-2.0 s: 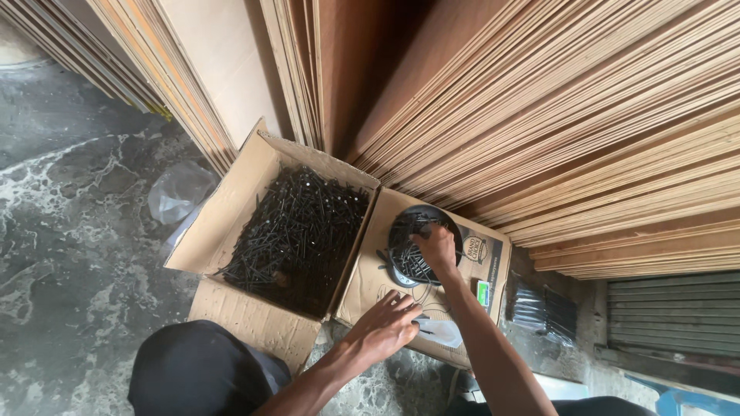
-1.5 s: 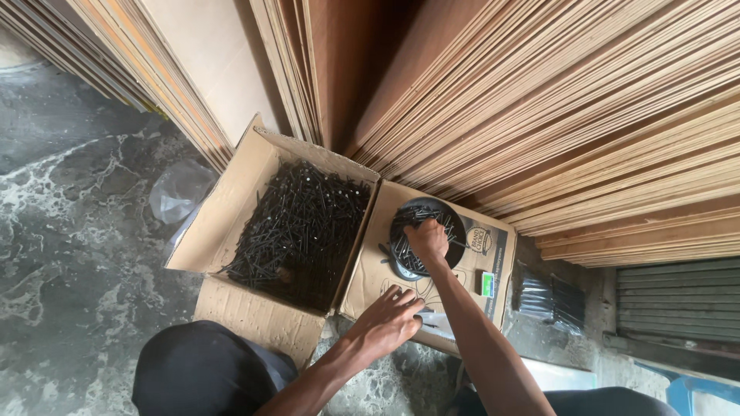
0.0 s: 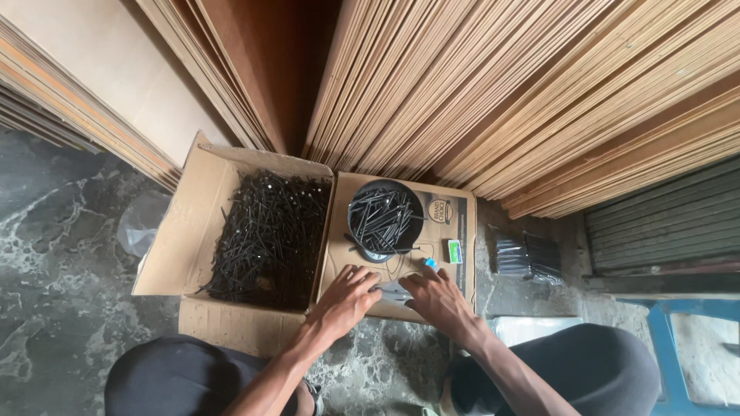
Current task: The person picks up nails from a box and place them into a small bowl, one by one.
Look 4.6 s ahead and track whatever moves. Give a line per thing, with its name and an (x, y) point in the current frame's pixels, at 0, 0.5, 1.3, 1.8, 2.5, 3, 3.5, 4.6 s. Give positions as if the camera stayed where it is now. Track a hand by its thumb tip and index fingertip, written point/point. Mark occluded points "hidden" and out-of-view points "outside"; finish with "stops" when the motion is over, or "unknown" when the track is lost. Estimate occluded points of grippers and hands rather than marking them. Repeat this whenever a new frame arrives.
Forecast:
right hand: (408, 299)/(402, 290) (413, 250)/(408, 250) (413, 225)/(411, 232) (408, 252)/(405, 251) (394, 232)/(380, 227) (400, 226)/(393, 221) (406, 226)/(403, 224) (404, 299)/(399, 292)

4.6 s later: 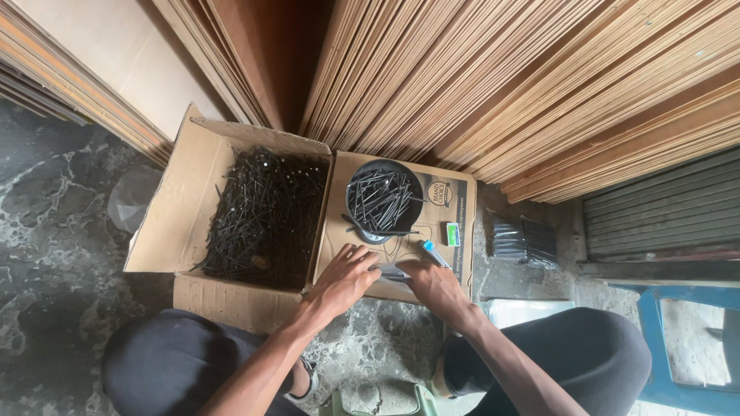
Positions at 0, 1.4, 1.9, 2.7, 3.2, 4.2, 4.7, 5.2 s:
left hand: (364, 274)/(375, 278) (384, 282)/(383, 286) (382, 281)/(385, 273) (374, 282)/(377, 286) (365, 277)/(368, 282) (373, 282)/(376, 276) stops
right hand: (403, 281)/(398, 273) (378, 196)/(363, 198) (363, 202)/(368, 211) (391, 215)/(390, 215) (403, 272)/(404, 263) (406, 279)/(407, 284) (417, 269)/(408, 276) (400, 219)/(388, 209)

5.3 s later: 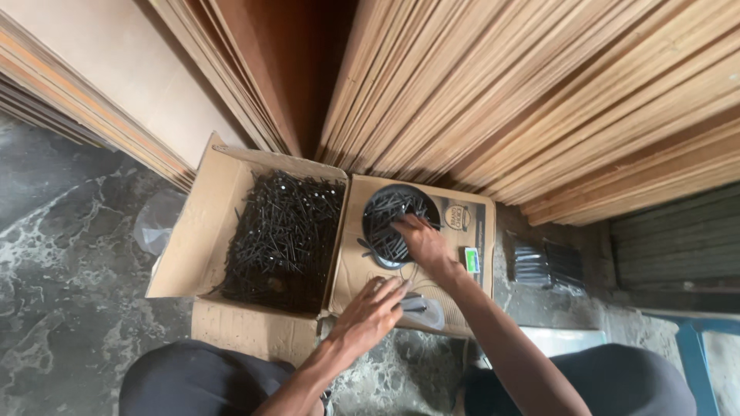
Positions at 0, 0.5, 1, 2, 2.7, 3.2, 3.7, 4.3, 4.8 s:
right hand: (412, 240)/(392, 226) (405, 239)/(393, 232) (430, 252)/(428, 253) (430, 304)/(419, 303) (435, 298)/(418, 293) (374, 229)/(375, 231) (384, 240)/(391, 242) (420, 239)/(419, 241) (418, 233)/(419, 230)

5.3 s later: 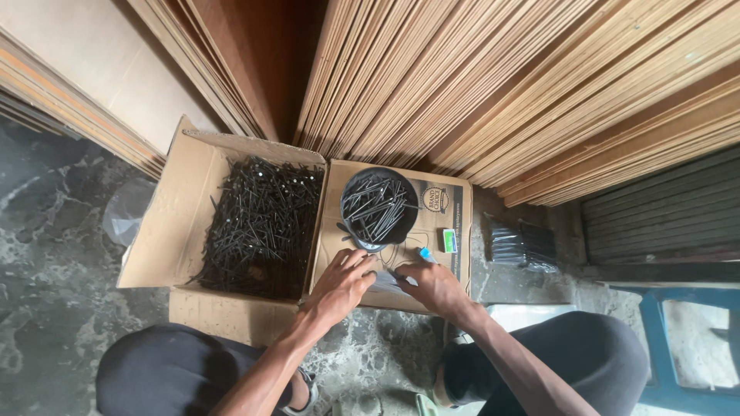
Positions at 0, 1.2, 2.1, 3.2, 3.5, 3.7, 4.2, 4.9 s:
right hand: (399, 284)/(395, 278) (413, 275)/(396, 276) (384, 218)/(375, 209) (373, 216)/(370, 206) (376, 218)/(367, 214) (364, 213)/(363, 205) (394, 269)/(392, 260) (400, 272)/(392, 279)

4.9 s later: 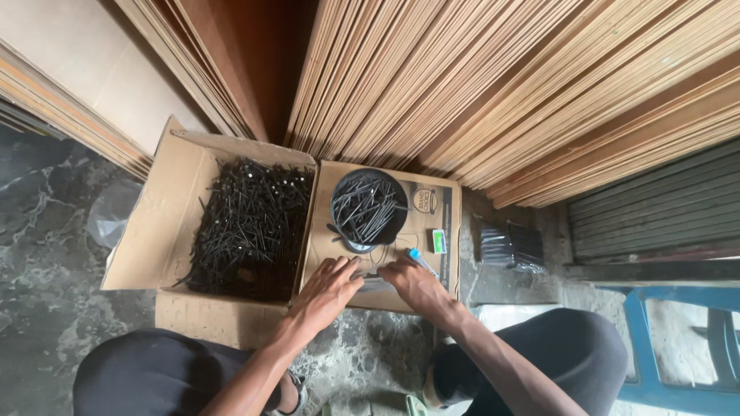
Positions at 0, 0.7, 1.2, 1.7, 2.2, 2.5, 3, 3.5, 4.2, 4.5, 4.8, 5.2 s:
left hand: (348, 283)/(361, 282) (348, 284)/(349, 290) (355, 285)/(356, 286) (359, 295)/(363, 294) (357, 292)/(358, 298) (360, 287)/(366, 280) (360, 286)/(364, 280) (348, 286)/(353, 293) (350, 291)/(359, 292) (348, 288)/(356, 290) (355, 290)/(358, 295) (350, 292)/(360, 286)
right hand: (388, 271)/(381, 279) (396, 278)/(376, 279) (397, 242)/(391, 237) (384, 226)/(370, 217) (397, 226)/(373, 217) (393, 228)/(381, 220) (397, 221)/(398, 227) (397, 262)/(392, 257) (379, 290)/(369, 280) (385, 277)/(371, 276) (395, 280)/(381, 279) (397, 275)/(387, 273)

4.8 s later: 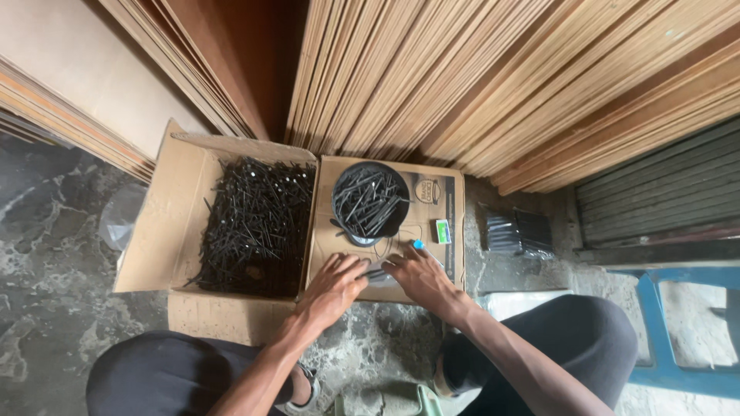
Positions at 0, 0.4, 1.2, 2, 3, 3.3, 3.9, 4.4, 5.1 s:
few dark nails: hidden hidden (392, 205) (369, 210) (367, 196) (369, 200) (371, 207) (373, 212) (378, 269)
right hand: (396, 271)/(382, 271) (398, 266)/(387, 264) (398, 200)/(398, 201) (383, 208)/(382, 205) (365, 199)/(367, 191) (370, 218)/(360, 212) (379, 220)/(367, 213) (387, 218)/(377, 211) (393, 269)/(386, 271)

